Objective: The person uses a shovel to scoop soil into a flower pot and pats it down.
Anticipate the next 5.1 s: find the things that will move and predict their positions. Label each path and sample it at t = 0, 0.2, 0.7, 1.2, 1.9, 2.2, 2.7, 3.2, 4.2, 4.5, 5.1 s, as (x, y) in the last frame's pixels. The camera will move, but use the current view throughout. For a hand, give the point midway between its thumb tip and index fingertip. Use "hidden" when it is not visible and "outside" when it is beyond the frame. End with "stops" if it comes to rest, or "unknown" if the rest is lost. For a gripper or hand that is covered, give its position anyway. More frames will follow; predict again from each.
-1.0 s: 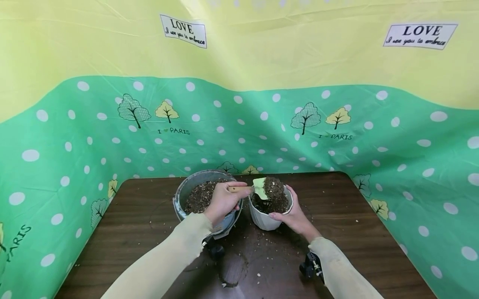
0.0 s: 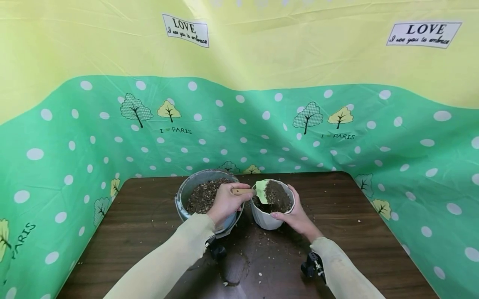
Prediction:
small green shovel with wooden handle: (259, 191) (259, 191) (259, 192) (259, 194) (260, 195) (260, 195) (257, 192) (256, 193) (256, 194) (255, 192) (205, 179)
white ribbed flower pot: (272, 205) (272, 205) (273, 205) (272, 205) (272, 204) (272, 205) (277, 206) (279, 207) (287, 211) stops
left hand: (260, 191) (260, 192) (260, 192) (260, 195) (261, 198) (260, 197) (257, 194) (257, 194) (258, 195) (255, 193) (206, 180)
right hand: (289, 198) (290, 198) (290, 199) (289, 199) (289, 199) (290, 199) (294, 199) (300, 202) (300, 206) (304, 206) (306, 205)

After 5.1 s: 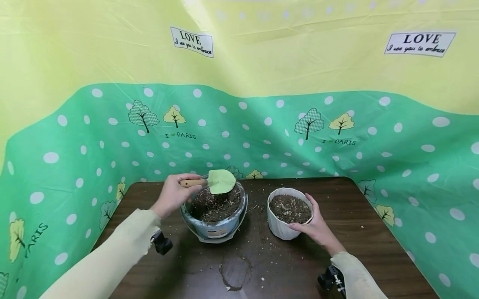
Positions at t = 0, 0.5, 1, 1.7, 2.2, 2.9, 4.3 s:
small green shovel with wooden handle: (209, 182) (194, 183) (195, 188) (202, 204) (206, 201) (201, 196) (254, 192)
left hand: (209, 183) (194, 185) (196, 191) (205, 203) (208, 202) (198, 196) (253, 192)

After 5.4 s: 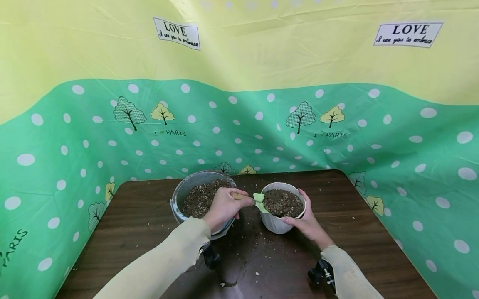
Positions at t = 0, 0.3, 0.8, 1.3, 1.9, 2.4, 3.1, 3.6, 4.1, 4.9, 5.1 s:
small green shovel with wooden handle: (257, 200) (257, 201) (255, 201) (254, 191) (255, 195) (209, 172) (191, 176) (204, 176) (193, 187) (194, 199) (195, 201)
left hand: (260, 199) (259, 201) (257, 199) (259, 190) (259, 191) (213, 171) (193, 177) (207, 179) (196, 187) (195, 199) (196, 199)

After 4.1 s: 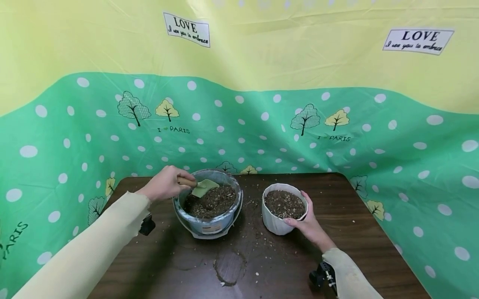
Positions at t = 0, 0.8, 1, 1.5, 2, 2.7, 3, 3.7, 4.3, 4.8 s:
small green shovel with wooden handle: (196, 185) (197, 198) (198, 199) (198, 198) (196, 197) (210, 186) (225, 184) (255, 186) (259, 187) (260, 190)
left hand: (199, 186) (199, 198) (200, 197) (199, 197) (195, 196) (209, 187) (224, 184) (256, 186) (262, 187) (263, 190)

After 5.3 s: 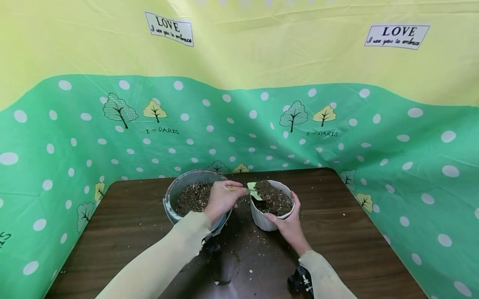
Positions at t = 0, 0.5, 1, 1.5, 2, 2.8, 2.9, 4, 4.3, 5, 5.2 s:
small green shovel with wooden handle: (250, 189) (249, 189) (249, 189) (247, 187) (246, 185) (241, 183) (238, 183) (188, 178) (179, 181) (179, 186) (179, 187)
left hand: (254, 189) (253, 190) (253, 190) (250, 187) (248, 186) (242, 183) (240, 182) (188, 178) (180, 183) (183, 188) (183, 189)

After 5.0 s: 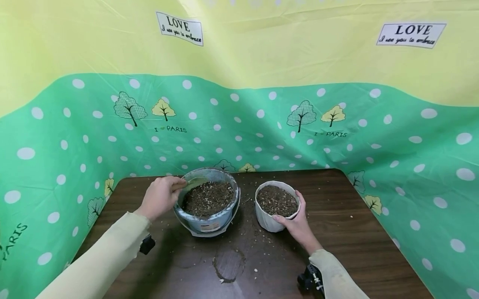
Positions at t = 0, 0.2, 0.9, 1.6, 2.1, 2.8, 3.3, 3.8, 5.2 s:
small green shovel with wooden handle: (186, 184) (186, 185) (193, 196) (196, 199) (196, 199) (194, 192) (196, 188) (209, 184) (254, 187)
left hand: (190, 186) (190, 187) (195, 197) (198, 203) (201, 199) (195, 195) (197, 190) (210, 187) (256, 189)

